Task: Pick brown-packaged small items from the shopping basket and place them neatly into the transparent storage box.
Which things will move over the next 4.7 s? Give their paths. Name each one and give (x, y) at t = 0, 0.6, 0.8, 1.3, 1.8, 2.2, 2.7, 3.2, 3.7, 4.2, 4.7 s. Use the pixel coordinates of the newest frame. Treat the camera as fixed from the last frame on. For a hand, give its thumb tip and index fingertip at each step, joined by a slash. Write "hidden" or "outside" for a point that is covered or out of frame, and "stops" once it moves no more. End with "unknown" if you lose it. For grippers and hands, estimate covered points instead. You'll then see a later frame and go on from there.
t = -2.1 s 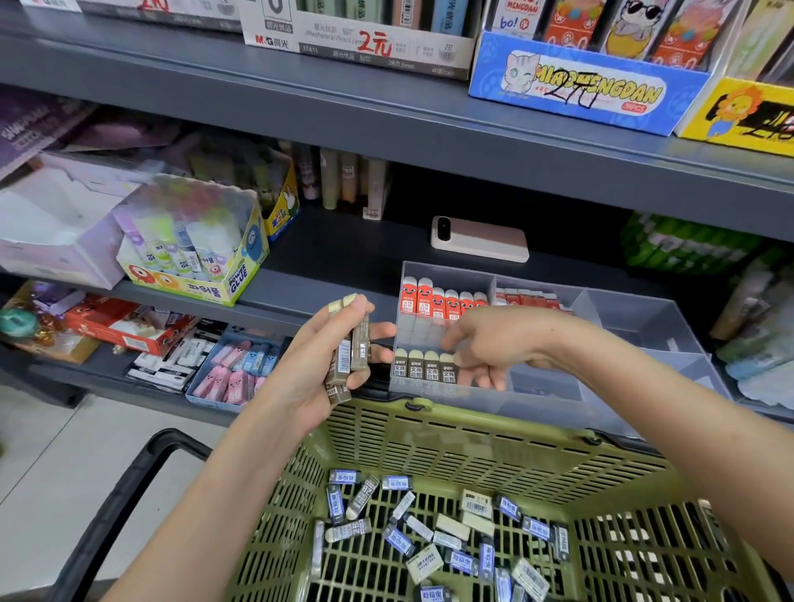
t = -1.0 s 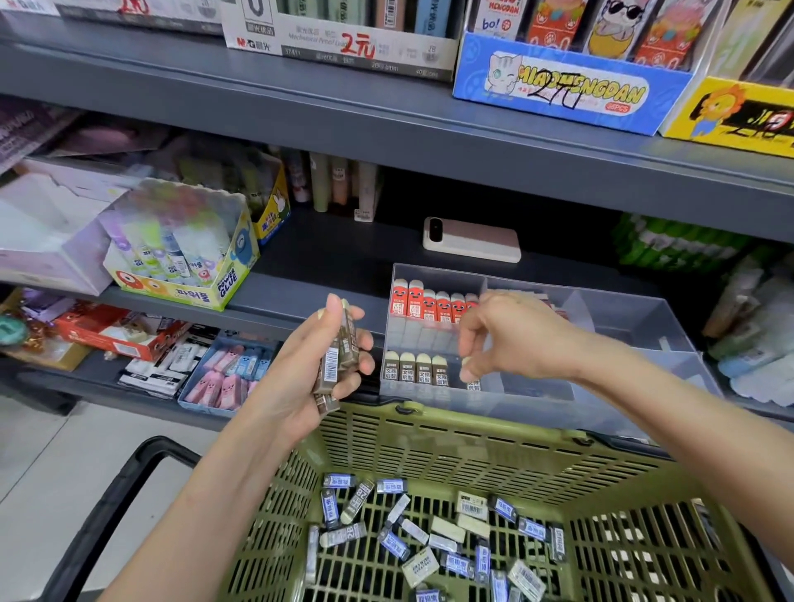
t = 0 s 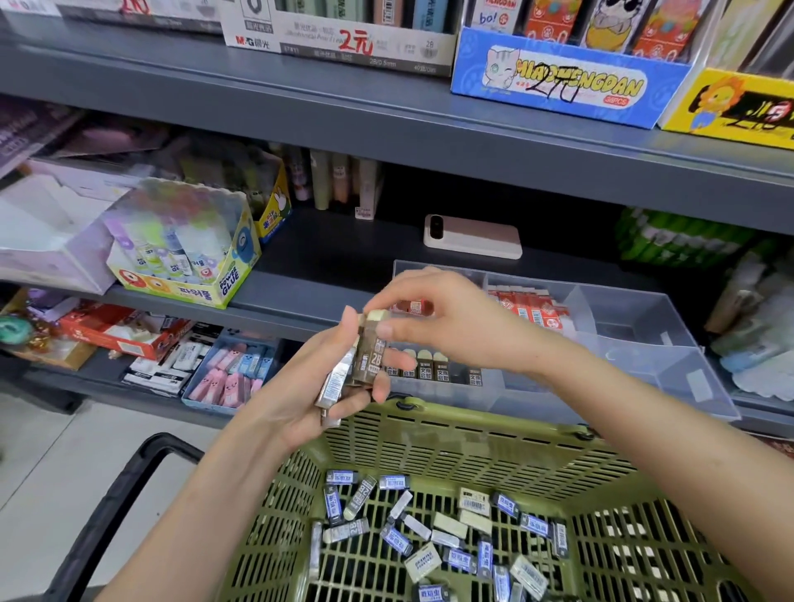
bunch of brown erasers: (337, 379) (335, 372) (333, 372) (331, 347) (343, 362) (337, 358) (339, 360) (336, 360) (337, 359) (339, 376) hidden
brown 2B eraser: (368, 348) (461, 367) (459, 370) stops
brown 2B eraser: hidden hidden hidden (340, 357) (393, 332) (407, 356) (397, 358) stops
brown 2B eraser: hidden hidden hidden hidden (351, 341) (343, 337) (344, 338) (341, 337) (344, 337) (361, 341) (413, 358)
left hand: (361, 309)/(407, 329) (349, 305)/(376, 331) (338, 300)/(372, 332) (303, 284)/(357, 321) (349, 302)/(369, 337) (336, 297)/(360, 327) (337, 297)/(363, 327) (335, 299)/(361, 327) (338, 298)/(366, 325) (349, 301)/(386, 300) (334, 338)/(325, 305)
right hand: (371, 324)/(360, 316) (448, 345)/(450, 336) (443, 350)/(439, 343) (410, 315)/(394, 304) (382, 320)/(381, 325) (411, 327)/(407, 331) (400, 364)/(398, 351) (415, 376)/(414, 360) (401, 368)/(401, 367) (351, 326)/(360, 321) (413, 336)/(409, 336)

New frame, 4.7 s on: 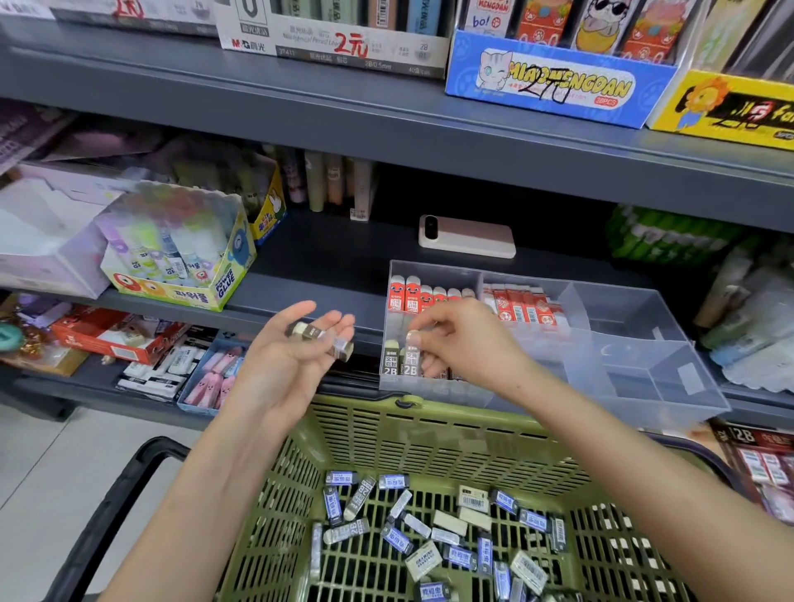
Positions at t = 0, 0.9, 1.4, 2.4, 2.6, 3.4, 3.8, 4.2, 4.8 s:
brown 2B eraser: (321, 339) (373, 335) (430, 358) stops
handful of brown erasers: hidden hidden hidden hidden hidden hidden (413, 561) (403, 592) (345, 592)
left hand: (332, 338)/(323, 306) (372, 333)/(375, 315) (405, 374)/(394, 313) (420, 508)/(427, 501) (462, 589)/(461, 571) outside (434, 580)/(431, 564) (438, 518)/(445, 571) (393, 524)/(376, 545)
right hand: (410, 335)/(407, 335) (382, 332)/(377, 320) (438, 340)/(433, 344) (553, 592)/outside outside outside/(426, 584) outside/(441, 586) (414, 576)/(420, 539) (398, 583)/(406, 581)

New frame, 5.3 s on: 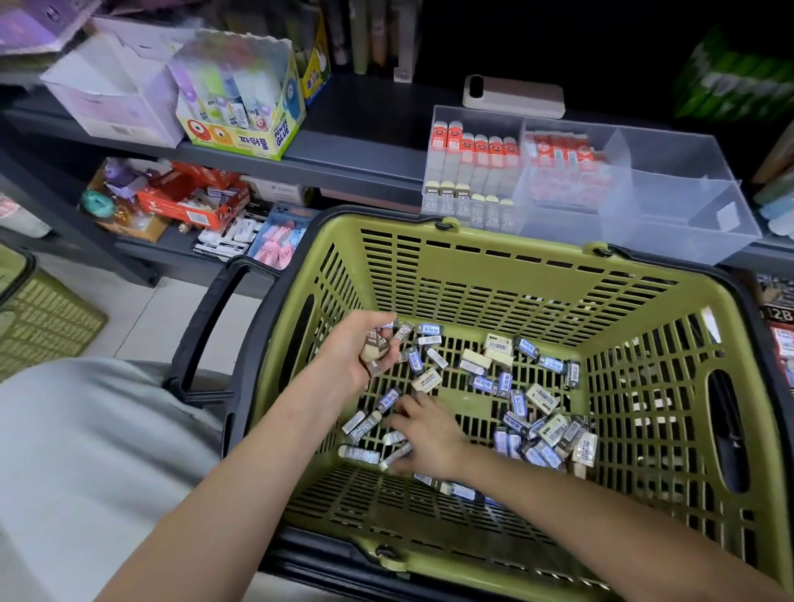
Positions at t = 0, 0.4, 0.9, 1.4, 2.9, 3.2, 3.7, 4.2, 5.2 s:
handful of brown erasers: (375, 348) (380, 344) (422, 350) (412, 354) (430, 311) (442, 282) (437, 199) (401, 162) (399, 173)
brown 2B eraser: hidden hidden hidden hidden (467, 261) (481, 224) (533, 90) (486, 198) (479, 202)
brown 2B eraser: hidden hidden hidden hidden hidden hidden hidden (425, 105) (427, 123)
left hand: (398, 322)/(389, 326) (407, 316)/(395, 320) (418, 285)/(459, 320) (441, 328)/(448, 318) (458, 267)/(464, 251) (481, 237)/(487, 243) (457, 155)/(483, 176) (416, 112)/(437, 112) (413, 126)/(426, 120)
right hand: (388, 466)/(385, 418) (423, 402)/(427, 380) (405, 323)/(414, 312) (437, 327)/(438, 313) (446, 270)/(471, 278) (471, 235)/(483, 239) (552, 89)/(546, 104) (489, 183)/(486, 187) (490, 190)/(479, 183)

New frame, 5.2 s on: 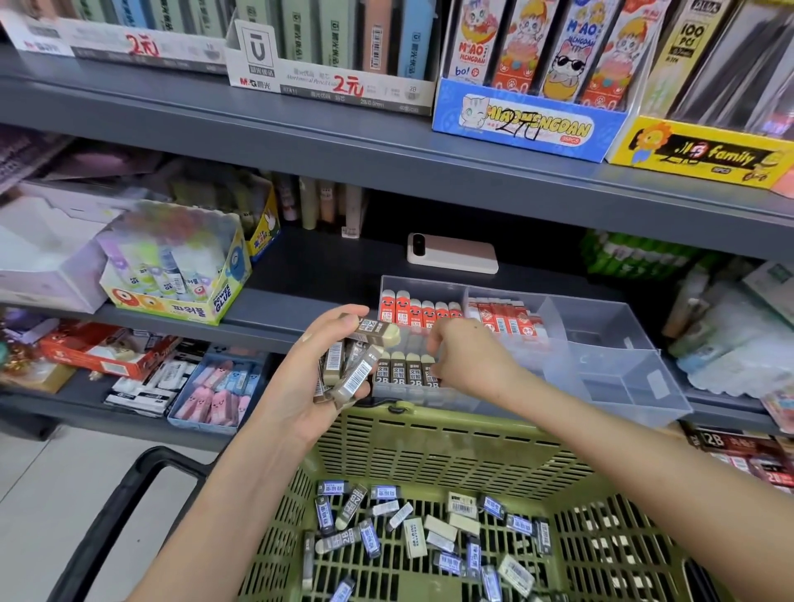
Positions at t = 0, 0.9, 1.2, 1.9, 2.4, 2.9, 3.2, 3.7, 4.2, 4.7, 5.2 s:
handful of brown erasers: (347, 369) (332, 362) (340, 365) (347, 365) (343, 356) (345, 356) (345, 357) (340, 365) (339, 360) (314, 351) (311, 351)
brown 2B eraser: (376, 331) (407, 305) (467, 364) (445, 372) stops
brown 2B eraser: hidden (353, 359) (365, 368) (372, 370) (380, 362) (467, 336) (461, 369) (461, 374) stops
brown 2B eraser: hidden hidden (356, 338) (360, 338) (355, 335) (360, 340) (361, 341) (360, 354) (389, 322) (426, 336) (394, 359)
left hand: (362, 323)/(375, 314) (360, 345)/(358, 315) (368, 361)/(366, 318) (374, 363)/(369, 316) (387, 361)/(360, 304) (384, 355)/(369, 308) (386, 356)/(368, 311) (360, 332)/(369, 313) (361, 333)/(360, 314) (335, 325)/(331, 308) (333, 324)/(327, 311)
right hand: (440, 358)/(429, 351) (407, 313)/(422, 294) (454, 358)/(446, 337) (438, 354)/(433, 351) (378, 337)/(379, 325) (461, 315)/(463, 311) (446, 350)/(449, 347) (447, 338)/(448, 334) (395, 298)/(397, 309) (413, 324)/(407, 333) (393, 350)/(398, 356)

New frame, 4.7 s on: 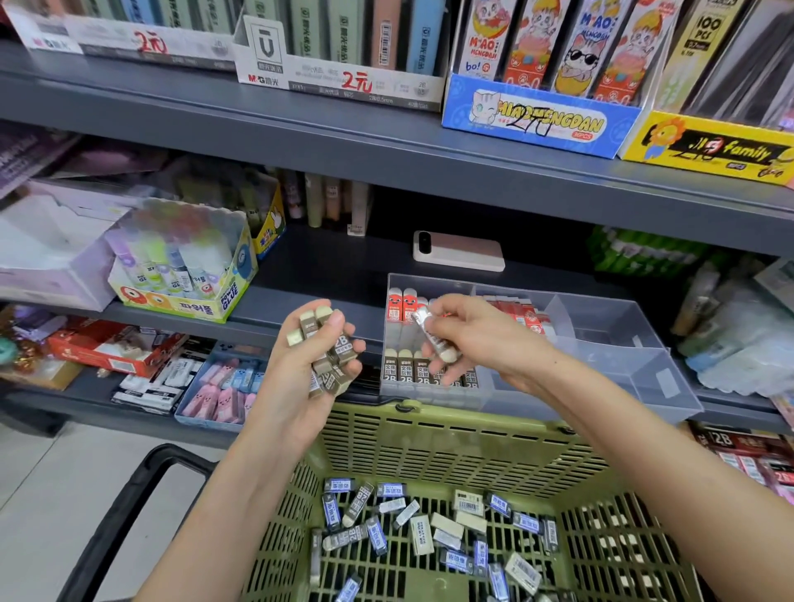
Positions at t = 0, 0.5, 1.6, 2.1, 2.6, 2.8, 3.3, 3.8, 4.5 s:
handful of brown erasers: (323, 349) (319, 349) (332, 356) (320, 356) (335, 349) (344, 343) (321, 351) (321, 365) (329, 367)
brown 2B eraser: (434, 334) (401, 357) hidden (391, 362) stops
brown 2B eraser: hidden hidden (358, 345) (408, 361) stops
brown 2B eraser: hidden hidden hidden hidden (361, 339) (375, 339) (428, 361) stops
brown 2B eraser: hidden hidden hidden hidden (339, 329) (355, 339) (329, 331) (359, 318) (443, 364)
left hand: (344, 322)/(339, 306) (341, 322)/(335, 309) (360, 325)/(365, 313) (344, 319)/(340, 316) (373, 340)/(363, 313) (391, 351)/(374, 317) (324, 307)/(335, 317) (345, 317)/(352, 317) (351, 341)/(352, 316)
right hand: (421, 322)/(415, 331) (400, 348)/(406, 354) (349, 333)/(351, 319) (405, 352)/(408, 344) (372, 307)/(360, 315) (372, 326)/(375, 328) (430, 342)/(432, 341) (385, 330)/(386, 331) (450, 338)/(447, 354)

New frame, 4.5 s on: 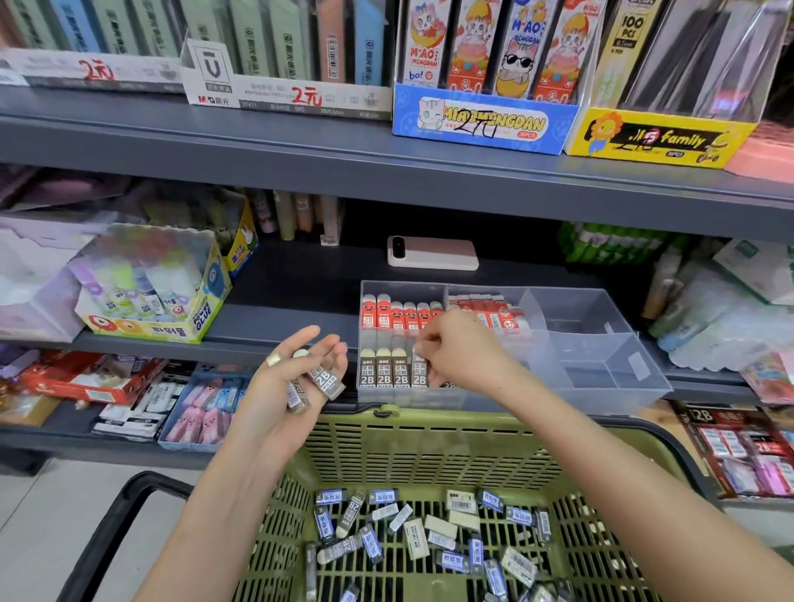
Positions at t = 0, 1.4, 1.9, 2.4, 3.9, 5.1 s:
brown 2B eraser: hidden (304, 371) (347, 355) (462, 318) (447, 368) (447, 368)
left hand: (326, 351)/(326, 326) (300, 344)/(319, 333) (352, 337)/(344, 317) (434, 337)/(433, 330) (365, 421)/(365, 387) (265, 535)/(266, 480)
right hand: (425, 340)/(425, 356) (432, 354)/(438, 346) (417, 344)/(419, 335) (443, 327)/(461, 292) (475, 483)/(472, 477) (322, 577)/(347, 552)

